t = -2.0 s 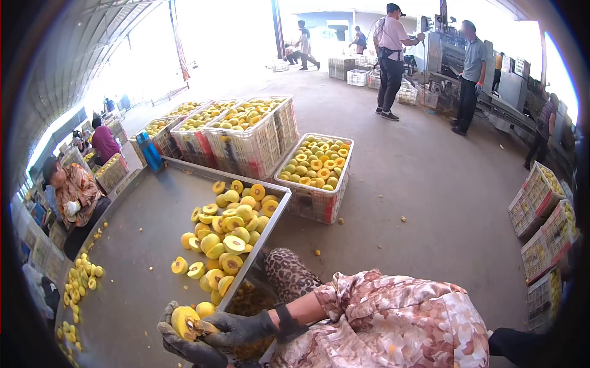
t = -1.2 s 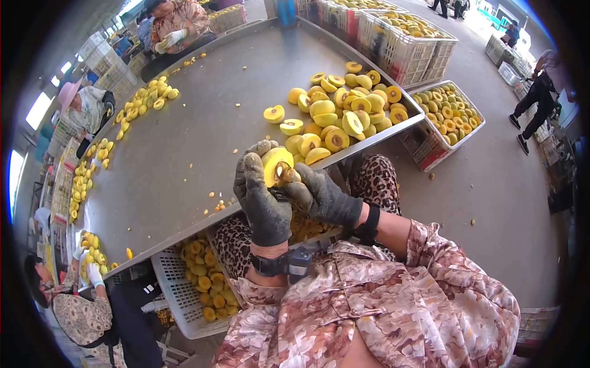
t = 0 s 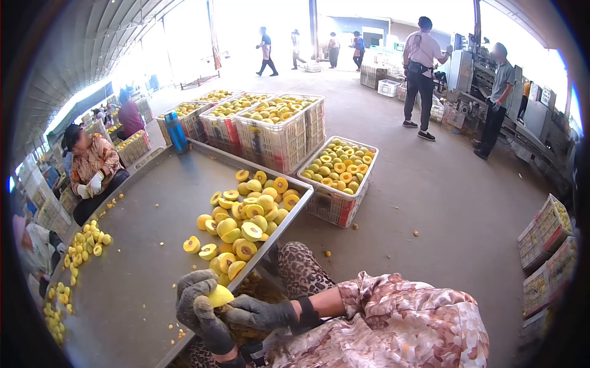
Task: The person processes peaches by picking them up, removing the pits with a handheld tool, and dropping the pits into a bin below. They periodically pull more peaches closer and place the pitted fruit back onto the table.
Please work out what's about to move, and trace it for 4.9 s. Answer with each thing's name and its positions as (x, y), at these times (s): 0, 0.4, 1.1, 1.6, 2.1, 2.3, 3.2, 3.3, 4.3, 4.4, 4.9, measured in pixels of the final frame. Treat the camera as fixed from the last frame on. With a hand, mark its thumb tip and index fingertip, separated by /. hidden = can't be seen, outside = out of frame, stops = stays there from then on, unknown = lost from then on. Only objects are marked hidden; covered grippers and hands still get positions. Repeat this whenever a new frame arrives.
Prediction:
pitting tool with wooden handle: (224, 308) (235, 317) (247, 326) (262, 316) (253, 292) (224, 275) (204, 315) (211, 319) (225, 310) (225, 309) (221, 312)
yellow peach half: (218, 296) (225, 309) hidden hidden hidden hidden hidden hidden hidden hidden hidden
yellow-green peach half: (192, 245) (192, 245) (192, 245) (192, 245) (183, 257) (204, 282) (187, 314) (187, 314) (210, 304) stops
left hand: (193, 296)/(212, 298) (205, 298)/(222, 304) outside (186, 245)/(177, 237) (186, 262)/(181, 249) (201, 287)/(195, 272) (170, 317)/(177, 300) (169, 313)/(180, 299) (187, 300)/(204, 295) (190, 299)/(206, 294) (181, 295)/(201, 294)
right hand: (224, 317)/(220, 322) (233, 331)/(216, 328) (246, 328)/(257, 326) (261, 317)/(268, 321) (250, 297)/(253, 299) (222, 283)/(224, 283) (206, 325)/(202, 315) (211, 329)/(205, 318) (224, 316)/(218, 314) (225, 316)/(220, 316) (219, 316)/(220, 328)

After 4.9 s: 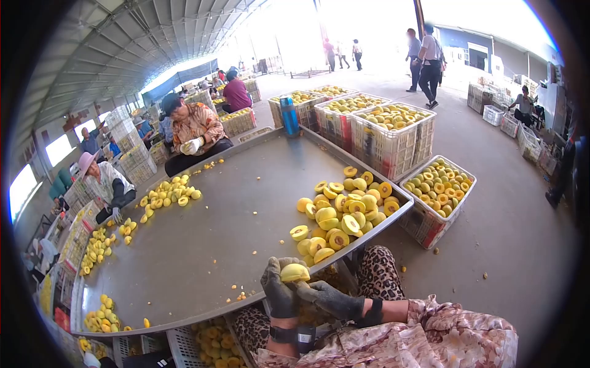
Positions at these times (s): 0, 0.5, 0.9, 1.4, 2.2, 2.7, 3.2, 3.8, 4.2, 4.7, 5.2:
pitting tool with wooden handle: (301, 286) (312, 286) (322, 286) (319, 298) (332, 278) (312, 277) (311, 284) (309, 294) (335, 283) (306, 260) (309, 265)
yellow-green peach half: (294, 273) (319, 274) (328, 277) (214, 333) hidden hidden hidden hidden hidden hidden hidden
orange-yellow peach half: (290, 267) (290, 267) (290, 267) (290, 267) (279, 252) (302, 270) (298, 273) hidden hidden hidden hidden
yellow peach half: (299, 233) (299, 233) (299, 233) (299, 233) (299, 233) (299, 233) (299, 233) (299, 233) (307, 224) (290, 250) (299, 259)
left hand: (271, 260)/(291, 264) (306, 261)/(312, 263) (308, 255)/(330, 265) (193, 312)/(196, 308) (275, 248)/(282, 245) (282, 267)/(296, 257) (284, 264)/(303, 265) (217, 271)/(212, 266) (308, 227)/(303, 222) (286, 250)/(287, 241) (284, 259)/(293, 250)
right hand: (297, 289)/(291, 301) (319, 296)/(302, 303) (319, 297)/(306, 294) (312, 298)/(319, 300) (331, 280)/(331, 286) (310, 283)/(310, 284) (313, 288)/(305, 292) (312, 298)/(320, 298) (335, 287)/(341, 286) (305, 265)/(305, 267) (305, 267)/(306, 272)

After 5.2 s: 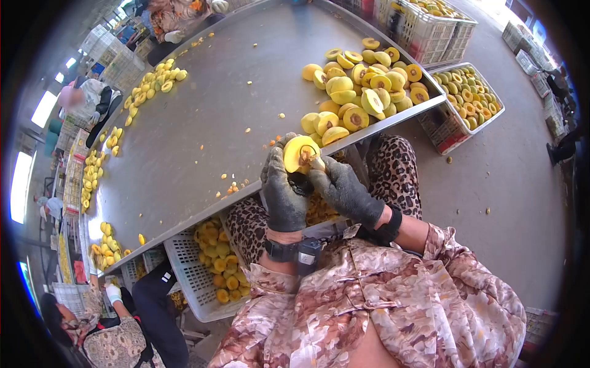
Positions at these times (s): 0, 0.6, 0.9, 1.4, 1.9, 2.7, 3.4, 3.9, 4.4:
pitting tool with wooden handle: (315, 163) (313, 177) (306, 182) (312, 191) (317, 197) (341, 185) (322, 151) (331, 163) hidden
yellow peach half: (301, 155) (301, 161) (291, 169) (289, 243) hidden hidden hidden hidden hidden
orange-yellow peach half: hidden hidden hidden (311, 123) (311, 123) (301, 105) (312, 136) (335, 140) (373, 183)
left hand: (279, 155)/(292, 139) (271, 150)/(297, 146) (259, 153)/(290, 150) (262, 204)/(298, 221) (186, 179)/(177, 164) (290, 115)/(292, 97) (283, 135)/(303, 120) (300, 124)/(325, 128) (314, 136)/(345, 145)
right hand: (311, 167)/(311, 172) (307, 182)/(300, 181) (301, 191)/(291, 195) (299, 235)/(268, 206) (323, 202)/(332, 200) (344, 188)/(350, 191) (318, 157)/(318, 163) (325, 172)/(314, 168) (336, 197)/(316, 182)

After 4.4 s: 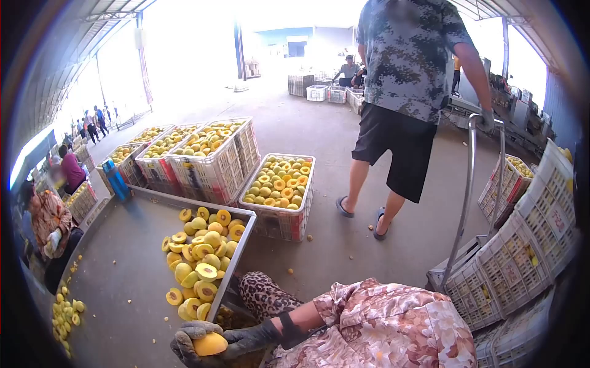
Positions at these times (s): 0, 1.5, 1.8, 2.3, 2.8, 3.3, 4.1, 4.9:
pitting tool with wooden handle: hidden hidden hidden (198, 257) (180, 245) (164, 273) (190, 277) (189, 278)
yellow peach half: hidden hidden hidden hidden hidden hidden (153, 345) (139, 315)
pile of peach halves: (203, 258) (212, 255) (210, 265) (192, 300) (183, 312) (192, 312) (181, 308) (181, 308)
left hand: (173, 336)/(195, 328) (197, 220)/(196, 216) (198, 237)/(198, 232) (180, 280)/(177, 272) (151, 303)/(147, 293) (155, 293)/(153, 282) (124, 335)/(120, 330) (139, 315)/(137, 312)
right hand: (222, 356)/(207, 355) (222, 225)/(211, 217) (219, 227)/(209, 223) (203, 267)/(195, 265) (187, 254)/(180, 250) (168, 273)/(164, 272) (194, 282)/(186, 276) (191, 275)/(190, 270)

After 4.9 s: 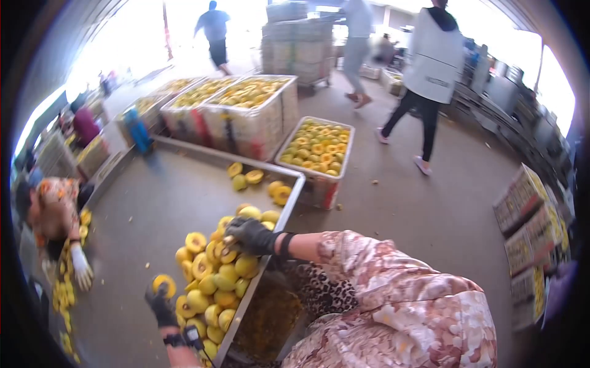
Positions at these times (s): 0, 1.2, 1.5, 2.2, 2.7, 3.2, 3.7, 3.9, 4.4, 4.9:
pitting tool with wooden handle: (230, 242) (244, 332) (234, 346) outside outside outside (269, 329) (268, 335) (250, 295) (251, 298)
yellow peach half: (163, 286) (229, 337) (219, 354) outside outside outside outside hidden hidden hidden
yellow peach half: (175, 321) (175, 321) (175, 321) (175, 321) (175, 321) (175, 321) (175, 321) (175, 321) (222, 318) (231, 324)
left hand: (162, 286)/(158, 281) (211, 344)/(209, 324) (202, 362)/(199, 341) outside outside outside outside (167, 334)/(153, 329) (230, 324)/(214, 309) (242, 329)/(221, 318)
right hand: (232, 239)/(232, 234) (250, 338)/(247, 333) (239, 353)/(240, 350) outside outside outside (275, 331)/(279, 325) (273, 338)/(275, 331) (247, 311)/(239, 312) (253, 311)/(249, 308)

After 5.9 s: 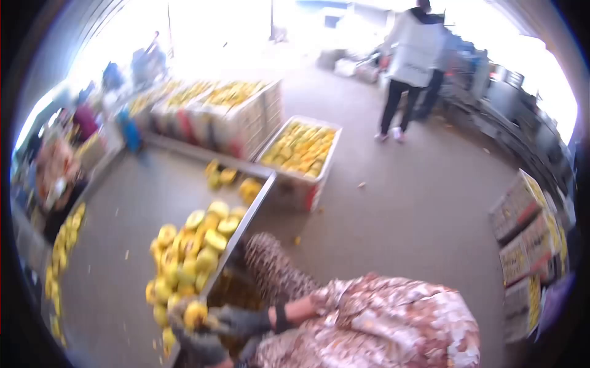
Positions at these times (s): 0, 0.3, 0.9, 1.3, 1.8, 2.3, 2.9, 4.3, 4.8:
pitting tool with wooden handle: (212, 321) (210, 326) (222, 332) (228, 325) (206, 317) (198, 313) (204, 327) (214, 329) (201, 326)
yellow peach half: (195, 315) (200, 321) outside hidden hidden hidden hidden hidden hidden
yellow-green peach half: (162, 313) (162, 313) (162, 313) (162, 313) (144, 313) (183, 317) (200, 333) (201, 339) (185, 327)
left hand: (184, 319)/(174, 307) (184, 317)/(191, 303) outside (165, 316)/(152, 303) (147, 318)/(142, 305) (171, 328)/(173, 305) (172, 328)/(188, 314) (176, 338)/(191, 324) (156, 342)/(168, 320)
right hand: (209, 325)/(204, 325) (206, 336)/(196, 336) (226, 348)/(223, 340) (231, 331)/(235, 324) (208, 325)/(213, 327) (200, 322)/(204, 329) (206, 335)/(194, 324) (217, 336)/(227, 332) (204, 336)/(200, 335)

